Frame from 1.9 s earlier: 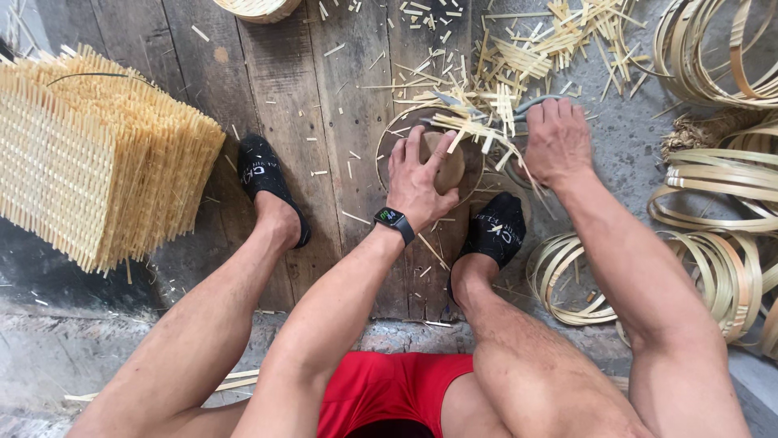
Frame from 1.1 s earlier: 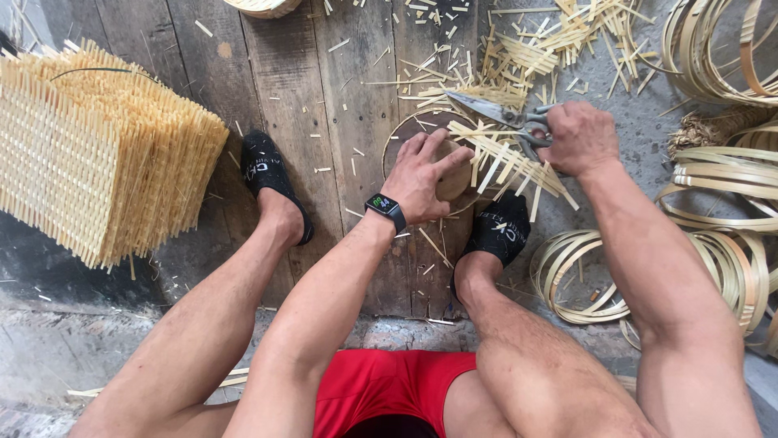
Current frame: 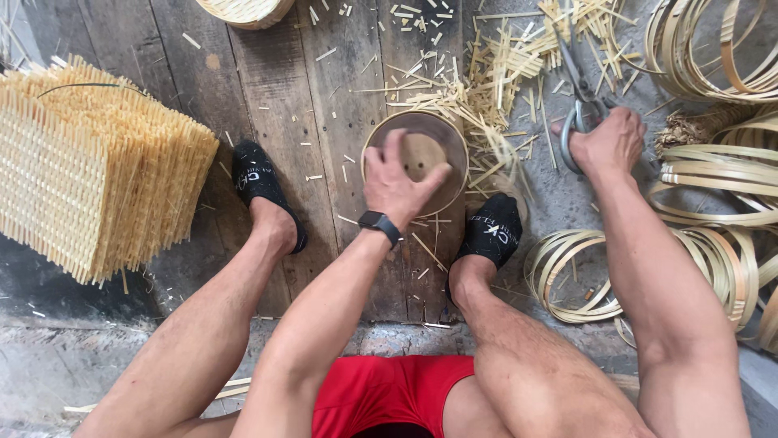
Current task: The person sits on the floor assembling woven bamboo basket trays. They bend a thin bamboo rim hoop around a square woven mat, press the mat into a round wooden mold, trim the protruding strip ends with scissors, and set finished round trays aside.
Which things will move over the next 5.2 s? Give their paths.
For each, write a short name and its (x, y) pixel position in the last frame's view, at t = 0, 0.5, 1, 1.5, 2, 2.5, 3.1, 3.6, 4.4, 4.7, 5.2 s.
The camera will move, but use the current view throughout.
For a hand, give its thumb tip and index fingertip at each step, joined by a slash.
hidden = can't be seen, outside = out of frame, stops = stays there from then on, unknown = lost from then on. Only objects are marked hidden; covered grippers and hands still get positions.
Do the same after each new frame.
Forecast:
round wooden mold: (416, 162) (424, 174) (427, 173) (426, 171) (423, 155) (420, 145) (499, 176) (494, 180) (501, 190) (503, 190) (475, 162)
round woven bamboo tray: (416, 164) (426, 172) (429, 172) (426, 172) (423, 156) (395, 129) (368, 141) (377, 143) outside outside outside
left hand: (441, 177)/(408, 139) (408, 106)/(405, 117) (410, 107)/(400, 104) (383, 164)/(380, 162) (407, 195)/(411, 196) (392, 185)/(385, 154) (306, 131)/(329, 127) (358, 204)/(361, 170) outside (258, 5)/outside (423, 128)/(432, 143)
right hand: (555, 125)/(614, 112) (461, 155)/(466, 145) (465, 156)/(473, 152) (471, 175)/(472, 171) (467, 180)/(470, 182) (458, 188)/(484, 142) (539, 183)/(506, 158) (532, 202)/(505, 177) (536, 199)/(510, 177) (537, 197)/(510, 178) (519, 168)/(485, 145)

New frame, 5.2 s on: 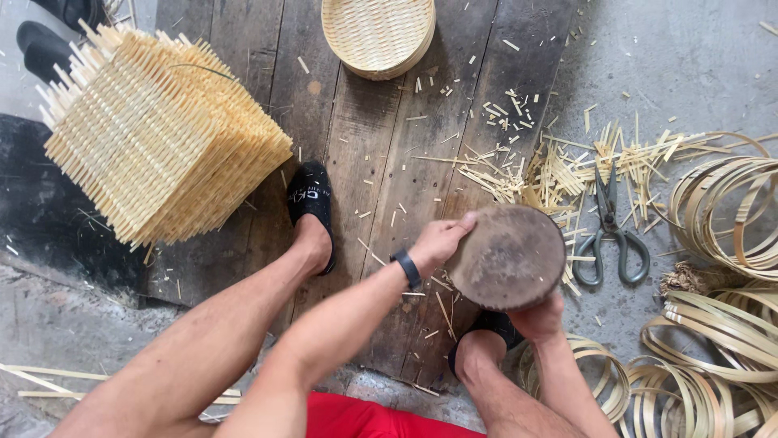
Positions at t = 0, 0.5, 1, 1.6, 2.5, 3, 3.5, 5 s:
round wooden mold: (507, 258) (445, 203) (445, 203) hidden hidden hidden hidden hidden
round woven bamboo tray: (377, 24) (377, 24) (377, 24) (377, 24) (377, 24) (381, 36) (385, 45) (376, 31)
square woven bamboo mat: hidden hidden (137, 111) (446, 210) (452, 223) stops
left hand: (475, 216)/(474, 228) (353, 159)/(347, 118) (171, 167)/(135, 123) (421, 278)/(447, 253) (332, 21)/(311, 20) unknown
right hand: (552, 279)/(523, 248) (487, 253)/(481, 243) (494, 252)/(487, 245) (541, 238)/(509, 231) (554, 117)/(556, 120) unknown

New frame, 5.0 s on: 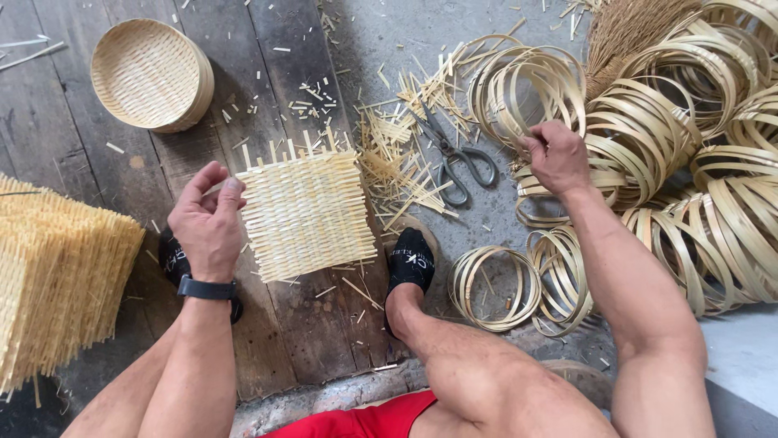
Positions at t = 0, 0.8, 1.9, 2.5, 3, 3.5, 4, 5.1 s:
thin bamboo rim hoop: (525, 103) (324, 160) (303, 294) (260, 166) (290, 212) (239, 178) (289, 186) (311, 205)
left hand: (234, 181)/(221, 164) (236, 145)/(258, 135) (184, 159)/(247, 228) (135, 174)/(174, 174) (187, 164)/(203, 193) (138, 177)/(167, 201) (212, 201)/(227, 183) (266, 215)/(265, 219)
right hand: (525, 137)/(531, 135) (398, 215)/(397, 181) (242, 228)/(235, 225) (352, 109)/(325, 129) (341, 142)/(319, 169) (335, 165)/(337, 209) (351, 170)/(350, 164) (357, 189)/(363, 182)

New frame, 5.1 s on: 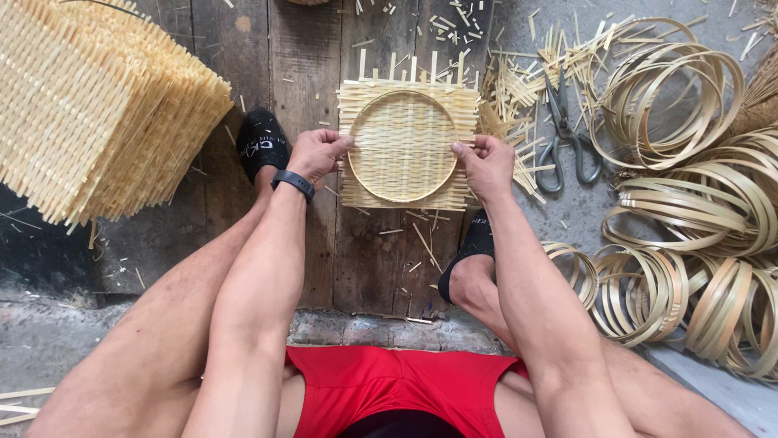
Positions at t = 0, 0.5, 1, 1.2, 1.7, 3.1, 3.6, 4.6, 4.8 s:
large metal scissors: (564, 131) (564, 131) (564, 131) (564, 131) (564, 131) (564, 131) (564, 131) (555, 171) (546, 166)
square woven bamboo mat: (406, 144) (406, 144) (406, 144) (406, 144) (406, 144) (414, 142) (456, 121) (424, 138) (428, 142)
thin bamboo rim hoop: (402, 146) (407, 144) (405, 143) (406, 143) (409, 142) (414, 153) (450, 118) hidden hidden
left hand: (352, 140)/(348, 143) (356, 142)/(349, 135) (356, 142)/(347, 137) (358, 142)/(350, 132) (359, 142)/(351, 136) (406, 92)/(404, 105) (443, 135)/(426, 104) (445, 162)/(430, 115) (448, 155)/(412, 123)
right hand: (457, 146)/(464, 141) (459, 139)/(463, 132) (457, 138)/(463, 135) (457, 138)/(463, 135) (459, 135)/(465, 132) (431, 96)/(424, 100) (636, 157)/(638, 155) (540, 205)/(548, 192) (535, 193)/(556, 186)

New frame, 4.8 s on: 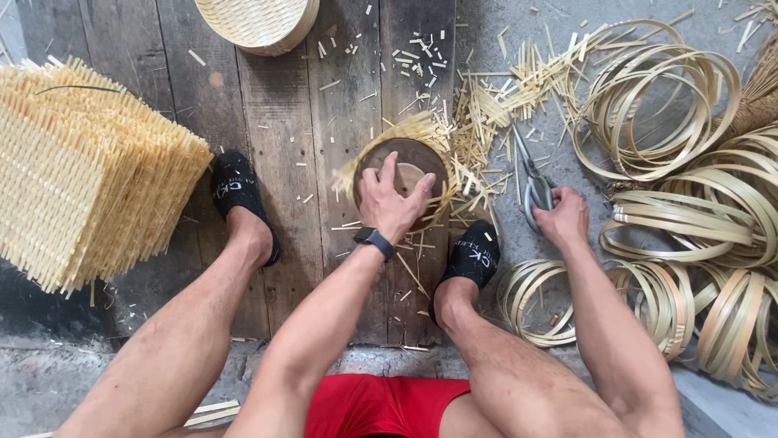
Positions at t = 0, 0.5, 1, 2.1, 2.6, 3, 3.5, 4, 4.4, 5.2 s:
large metal scissors: (534, 180) (535, 173) (535, 173) (516, 215) (492, 195) (494, 175) (488, 162) (484, 165) (504, 164) (478, 171)
round wooden mold: (400, 180) (410, 198) (410, 192) (406, 172) (412, 178) (415, 179) (414, 184) (414, 180) (412, 182) (418, 194)
square woven bamboo mat: (400, 174) (411, 195) (411, 189) (407, 169) (413, 174) (417, 175) (414, 179) (415, 178) (411, 181) (419, 192)
left hand: (427, 180)/(388, 152) (408, 168)/(406, 151) (404, 153)/(390, 120) (440, 195)/(401, 147) (440, 205)/(412, 152) (431, 217)/(427, 159) (413, 223)/(434, 169) (433, 211)/(415, 155) (425, 219)/(422, 159) (436, 222)/(421, 166)
right hand: (527, 207)/(549, 197) (434, 178)/(444, 159) (474, 158)/(485, 152) (502, 234)/(528, 223) (487, 202)/(512, 195) (503, 185)/(523, 177) (491, 183)/(516, 168) (491, 187)/(518, 171) (524, 173)/(534, 180) (500, 194)/(518, 176)

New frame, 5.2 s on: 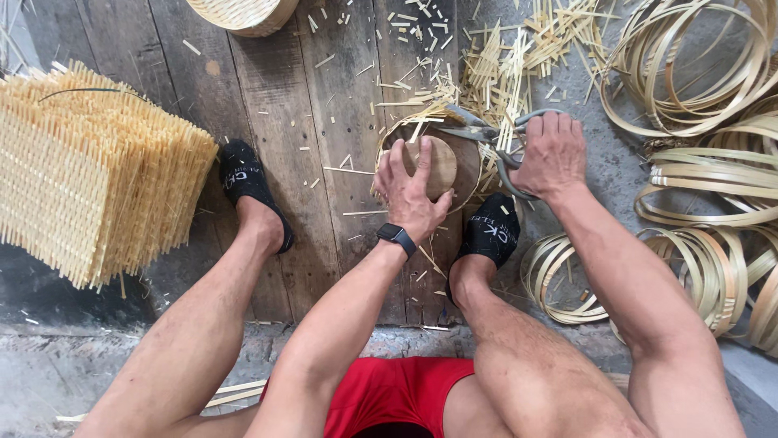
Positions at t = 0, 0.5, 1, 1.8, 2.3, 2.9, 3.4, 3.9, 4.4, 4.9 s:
large metal scissors: (492, 136) (483, 133) (478, 133) (498, 137) (494, 133) (471, 135) (524, 100) (558, 91) stops
square woven bamboo mat: (428, 164) (426, 166) (423, 171) (416, 165) (416, 167) (417, 172) (413, 169) (422, 179) stops
left hand: (450, 195)/(428, 136) (433, 206)/(440, 144) (414, 206)/(453, 158) (452, 197)/(411, 135) (427, 207)/(436, 144) (434, 213)/(450, 156) (446, 196)/(423, 140) (408, 118)/(403, 125) (408, 117)/(402, 114) (381, 169)/(378, 166)
right hand: (521, 160)/(539, 139) (519, 148)/(535, 131) (513, 148)/(533, 130) (522, 147)/(541, 132) (516, 146)/(542, 134) (493, 156)/(526, 127) (535, 129)/(559, 129) (460, 161)/(466, 153) (465, 157)/(471, 156) (468, 176)/(471, 176)

